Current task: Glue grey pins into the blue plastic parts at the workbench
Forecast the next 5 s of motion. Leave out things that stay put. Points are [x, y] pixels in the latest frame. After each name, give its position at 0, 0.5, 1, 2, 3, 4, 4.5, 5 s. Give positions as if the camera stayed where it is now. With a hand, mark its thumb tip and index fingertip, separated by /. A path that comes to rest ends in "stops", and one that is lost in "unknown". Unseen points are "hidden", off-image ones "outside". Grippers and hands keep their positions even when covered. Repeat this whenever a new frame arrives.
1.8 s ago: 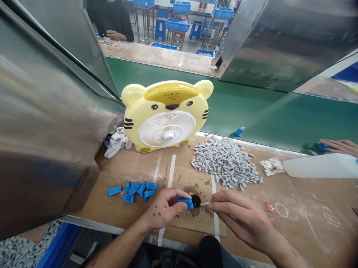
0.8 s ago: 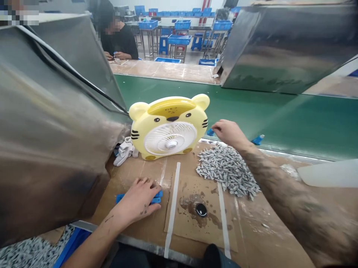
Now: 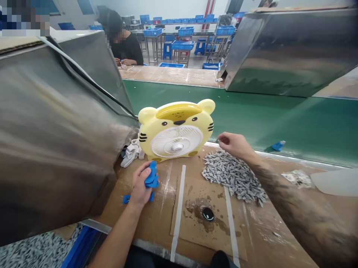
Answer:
blue plastic part: [242, 141] [280, 148] stops
blue plastic part: [151, 176] [189, 200] [193, 211] [195, 213] [218, 205] [273, 146] stops
blue plastic part: hidden [183, 199] [185, 207] [182, 208] [212, 210] [188, 184] [186, 190] [189, 201]
grey pin: [217, 141] [221, 207] [214, 210] [212, 211] [229, 206] [282, 144] stops
grey pin: hidden hidden hidden hidden hidden hidden [219, 192] [213, 209]
left hand: [153, 169]/[156, 164] [190, 211]/[194, 202] [194, 223]/[200, 211] [192, 222]/[196, 213] [197, 213]/[207, 203] [189, 193]/[188, 190] [190, 201]/[195, 195] [192, 213]/[191, 204]
right hand: [218, 144]/[217, 144] [224, 211]/[224, 210] [221, 217]/[218, 218] [221, 219]/[218, 222] [214, 213]/[211, 215] [220, 145]/[225, 145] [223, 192]/[221, 194] [221, 217]/[216, 217]

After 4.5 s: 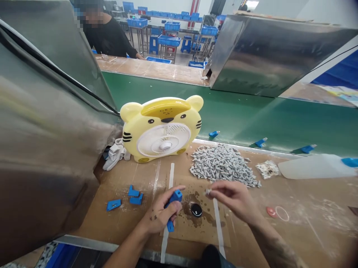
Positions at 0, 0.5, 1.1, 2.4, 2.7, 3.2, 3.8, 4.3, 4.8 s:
blue plastic part: [175, 197] [179, 205] [179, 210] [213, 133] [204, 133] [213, 138] stops
blue plastic part: hidden hidden hidden [165, 188] [170, 199] [172, 199] [179, 211] [172, 207] [178, 215]
blue plastic part: hidden hidden hidden hidden [166, 213] [168, 220] hidden hidden hidden
grey pin: [208, 193] [202, 208] [202, 215] [216, 133] stops
left hand: [179, 201]/[183, 193] [180, 212]/[180, 203] [184, 226]/[185, 216] [163, 181]/[164, 177] [169, 189]/[174, 197] [176, 196]/[175, 194] [186, 218]/[188, 206] [181, 213]/[182, 204] [189, 222]/[188, 216]
right hand: [210, 188]/[208, 190] [208, 212]/[204, 212] [214, 219]/[209, 222] [208, 136]/[209, 139] [203, 130]/[202, 129] [200, 146]/[198, 148] [210, 207]/[203, 211] [209, 210]/[201, 215] [214, 213]/[204, 214]

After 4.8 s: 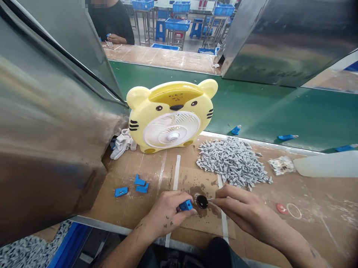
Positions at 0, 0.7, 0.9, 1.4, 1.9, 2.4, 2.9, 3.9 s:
blue plastic part: [186, 205] [192, 205] [199, 187] [212, 123] [291, 138] stops
blue plastic part: hidden hidden hidden [182, 180] [175, 184] [185, 206] [194, 204] [192, 202]
grey pin: [210, 202] hidden hidden hidden [299, 134] stops
grey pin: hidden hidden hidden hidden hidden [220, 192] [212, 202] [213, 209]
left hand: [195, 212]/[194, 206] [203, 211]/[195, 215] [200, 199]/[195, 182] [184, 183]/[182, 177] [184, 188]/[184, 177] [189, 201]/[187, 194] [189, 200]/[194, 191] [192, 202]/[197, 200]
right hand: [223, 206]/[212, 206] [202, 205]/[195, 209] [206, 184]/[200, 186] [208, 123]/[208, 122] [210, 144]/[207, 145] [218, 194]/[214, 190] [216, 206]/[214, 208] [226, 214]/[216, 213]

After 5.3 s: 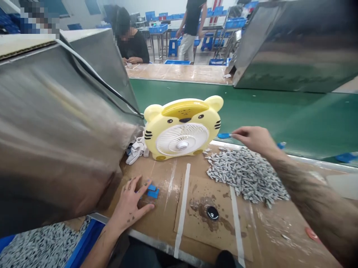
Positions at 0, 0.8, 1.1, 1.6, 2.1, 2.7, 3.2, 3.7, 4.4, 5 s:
blue plastic part: hidden [158, 181] [163, 193] [171, 195] [187, 209] [196, 207] [196, 200] [225, 134] [236, 138] [236, 138]
blue plastic part: [152, 188] [154, 187] [160, 206] [162, 212] hidden hidden hidden [166, 182] [186, 198] [195, 211]
blue plastic part: [153, 194] [153, 195] hidden hidden hidden hidden hidden [165, 198] hidden hidden
grey pin: hidden hidden [221, 178] [218, 212] [216, 211] [210, 208] hidden hidden [238, 133] [238, 133]
grey pin: hidden hidden hidden hidden hidden hidden hidden hidden [223, 154] [219, 210]
left hand: [152, 201]/[152, 183] [158, 178]/[161, 173] [168, 199]/[173, 194] [172, 195]/[173, 193] [192, 218]/[198, 208] [200, 220]/[203, 207] [206, 213]/[209, 204] [168, 176]/[170, 181] [191, 203]/[190, 197] [201, 218]/[204, 208]
right hand: [231, 135]/[232, 138] [213, 149]/[212, 151] [225, 180]/[222, 179] [224, 215]/[219, 216] [225, 217]/[219, 217] [219, 217]/[214, 214] [210, 208]/[208, 211] [226, 132]/[228, 133] [222, 156]/[221, 157] [225, 212]/[221, 215]

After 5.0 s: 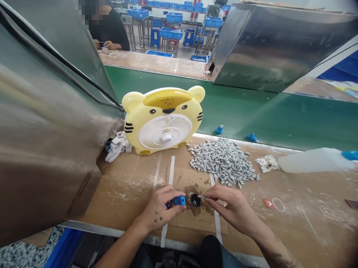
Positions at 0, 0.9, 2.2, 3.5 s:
blue plastic part: [179, 201] [186, 209] [199, 131] [199, 131]
blue plastic part: hidden hidden [168, 190] [175, 196]
grey pin: [201, 197] [197, 206] [204, 128] [204, 128]
left hand: [185, 206]/[187, 197] [186, 215]/[190, 209] [166, 186]/[170, 180] [178, 200]/[181, 192]
right hand: [206, 198]/[203, 201] [208, 208]/[199, 212] [203, 128]/[199, 128] [210, 203]/[210, 214]

